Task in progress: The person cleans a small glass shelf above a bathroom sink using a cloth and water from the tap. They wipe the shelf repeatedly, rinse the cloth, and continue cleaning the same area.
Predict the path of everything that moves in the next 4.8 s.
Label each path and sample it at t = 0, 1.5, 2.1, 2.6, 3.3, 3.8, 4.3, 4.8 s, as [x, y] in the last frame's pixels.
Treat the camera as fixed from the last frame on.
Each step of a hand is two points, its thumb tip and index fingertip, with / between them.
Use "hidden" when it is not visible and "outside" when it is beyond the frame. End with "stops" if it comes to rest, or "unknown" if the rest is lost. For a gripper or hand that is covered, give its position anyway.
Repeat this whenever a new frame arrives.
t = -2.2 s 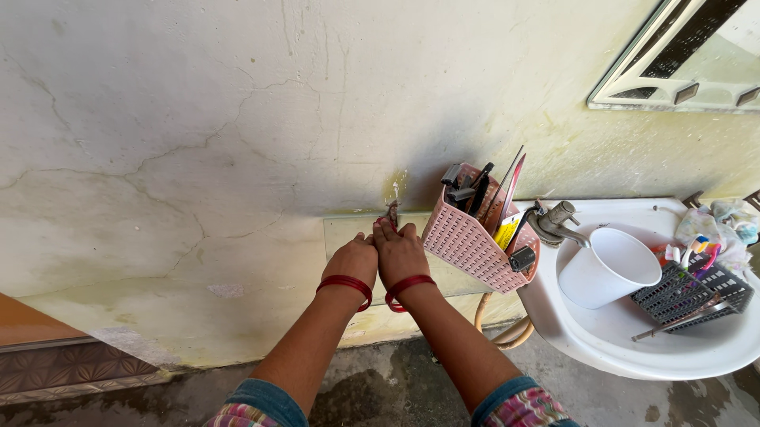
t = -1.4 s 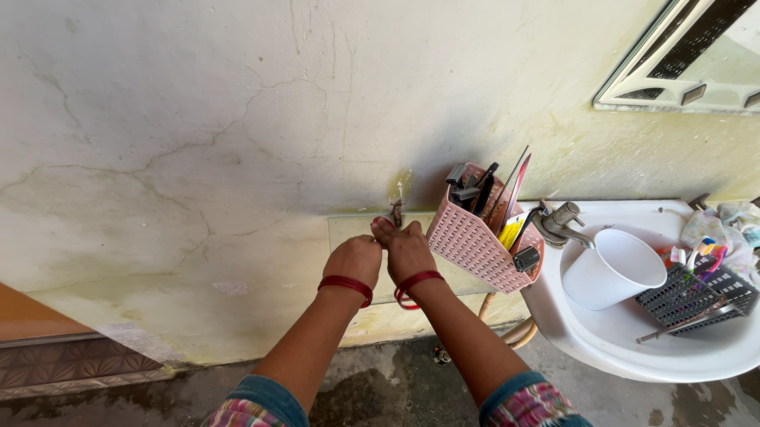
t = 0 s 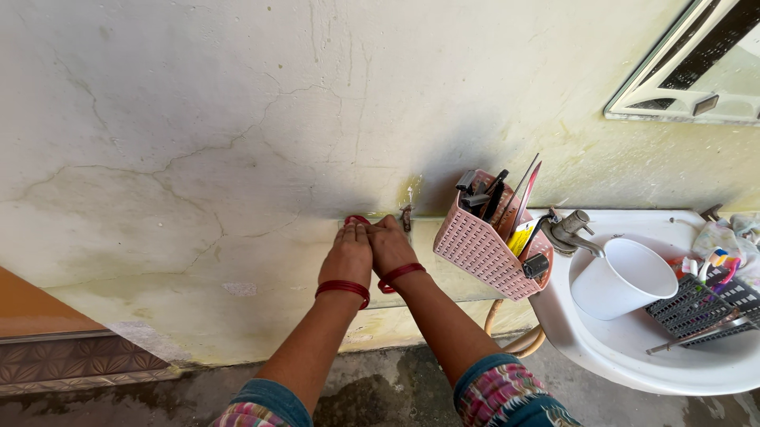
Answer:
small red cloth: [355, 221] [363, 225] [366, 226] [371, 226] [397, 219] [396, 227] [394, 249] [397, 253]
left hand: [358, 246]/[356, 221] [365, 249]/[362, 232] [364, 248]/[364, 247] [368, 248]/[368, 248] [388, 234]/[392, 235] [390, 241]/[393, 244] [382, 274]/[388, 262] [387, 278]/[392, 268]
right hand: [370, 244]/[364, 236] [367, 255]/[363, 230] [368, 253]/[364, 230] [374, 253]/[370, 232] [397, 244]/[398, 226] [401, 255]/[398, 239] [396, 283]/[392, 261] [403, 283]/[397, 268]

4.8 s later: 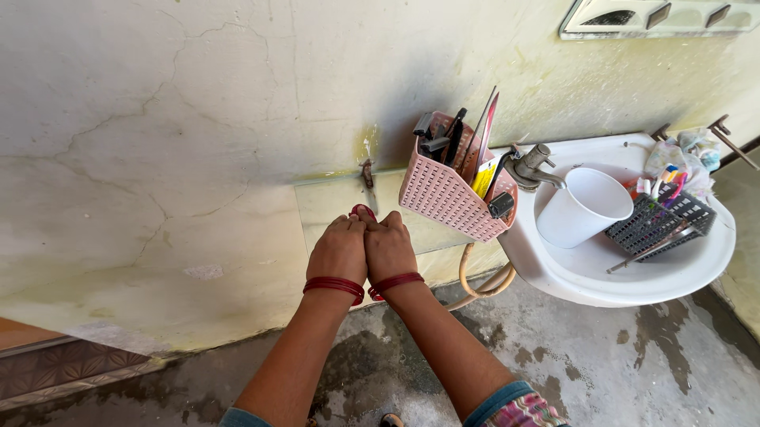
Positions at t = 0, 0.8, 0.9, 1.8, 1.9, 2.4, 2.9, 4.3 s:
small red cloth: [362, 212] [332, 205] [327, 204] [304, 200] [305, 209] [311, 219] [311, 209] [325, 195]
left hand: [355, 240]/[359, 229] [338, 227]/[338, 223] [331, 228]/[331, 224] [316, 225]/[314, 217] [319, 235]/[316, 223] [324, 244]/[319, 232] [321, 235]/[319, 224] [302, 228]/[297, 205]
right hand: [373, 243]/[364, 228] [345, 232]/[337, 218] [341, 233]/[329, 213] [330, 229]/[304, 199] [331, 240]/[305, 207] [336, 248]/[310, 218] [331, 240]/[318, 221] [335, 213]/[322, 202]

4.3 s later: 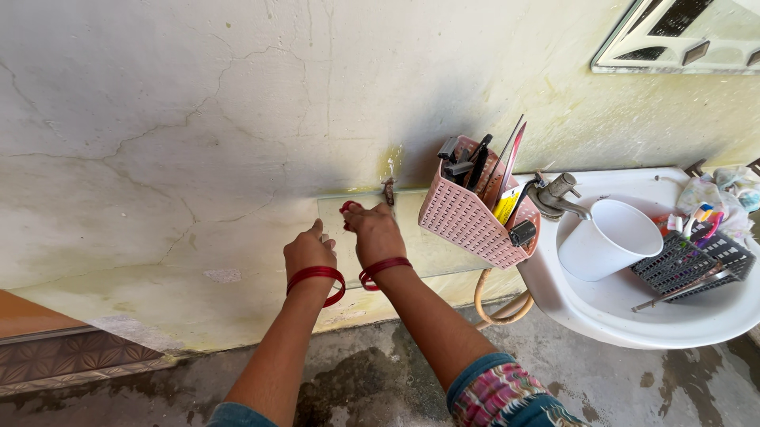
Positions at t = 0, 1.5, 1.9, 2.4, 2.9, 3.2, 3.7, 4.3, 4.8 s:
small red cloth: [348, 210] [346, 196] [324, 210] [324, 208] [326, 215] [323, 201] [373, 198] [355, 224] [332, 238]
left hand: [323, 240]/[320, 218] [327, 247]/[317, 223] [332, 245]/[312, 231] [326, 242]/[310, 234] [330, 243]/[332, 247] [333, 241]/[329, 245] [328, 240]/[331, 242] [330, 240]/[331, 242] [314, 248]/[318, 237]
right hand: [355, 229]/[344, 217] [356, 226]/[338, 207] [344, 230]/[317, 213] [337, 232]/[321, 217] [338, 239]/[322, 225] [344, 241]/[321, 208] [382, 212]/[369, 200] [372, 243]/[348, 228] [342, 253]/[328, 247]

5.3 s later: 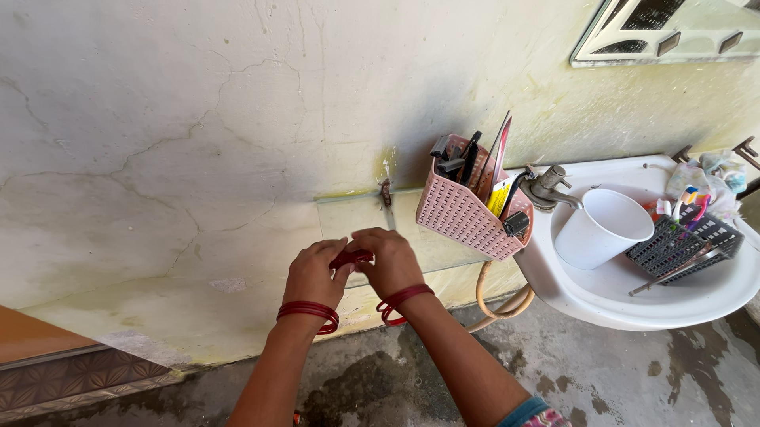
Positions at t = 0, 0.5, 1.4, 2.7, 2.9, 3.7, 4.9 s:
small red cloth: [350, 256] [351, 263] [356, 234] [347, 257] [356, 251] hidden [384, 268]
left hand: [348, 267]/[345, 242] [343, 266]/[347, 260] [345, 236]/[344, 231] [334, 268]/[339, 259] [347, 257]/[349, 250] [347, 238]/[350, 227] [334, 275]/[362, 235]
right hand: [355, 264]/[349, 250] [362, 262]/[358, 258] [364, 228]/[361, 232] [358, 256]/[353, 254] [365, 253]/[361, 250] [364, 253]/[352, 239] [393, 267]/[379, 266]

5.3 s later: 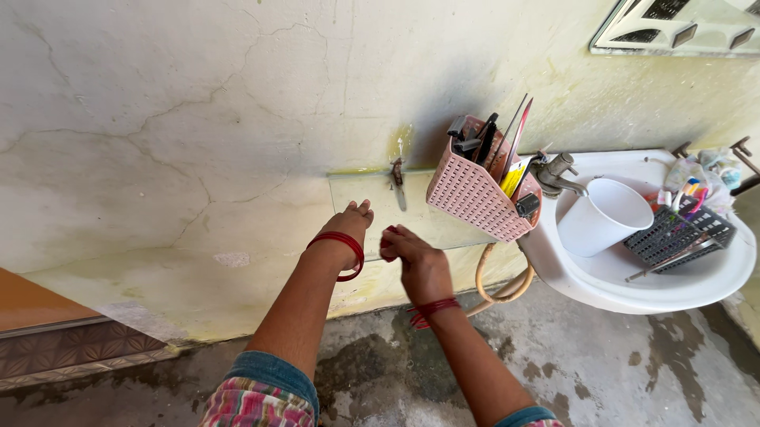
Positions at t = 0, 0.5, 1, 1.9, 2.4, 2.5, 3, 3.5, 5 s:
small red cloth: [389, 244] [375, 230] [365, 238] [352, 247] [394, 224] [391, 221] [419, 210] [417, 228] [416, 227]
left hand: [346, 261]/[370, 212] [348, 238]/[372, 214] [349, 236]/[373, 212] [348, 234]/[375, 209] [356, 235]/[381, 211] [368, 232]/[385, 209] [385, 263]/[383, 202] stops
right hand: [399, 246]/[387, 243] [371, 256]/[367, 242] [381, 255]/[365, 255] [365, 249]/[349, 249] [402, 240]/[384, 231] [403, 235]/[385, 229] [420, 226]/[403, 212] [433, 244]/[415, 231] [426, 242]/[412, 233]

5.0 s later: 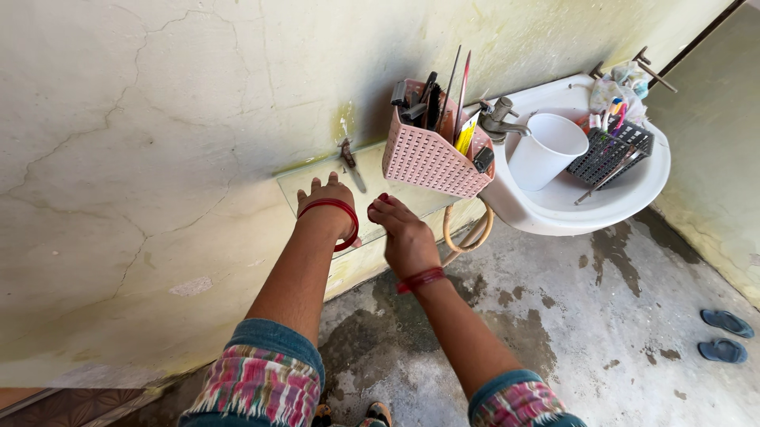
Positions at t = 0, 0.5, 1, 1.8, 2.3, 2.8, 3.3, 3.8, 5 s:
small red cloth: [379, 204] [402, 203] [393, 202] [389, 212] [383, 214] [376, 214] [367, 223] [370, 219] [375, 197]
right hand: [392, 216]/[377, 211] [413, 216]/[395, 212] [395, 212]/[386, 211] [397, 220]/[385, 224] [393, 222]/[382, 226] [387, 223]/[372, 225] [388, 228]/[373, 232] [384, 231]/[368, 229] [391, 216]/[365, 206]

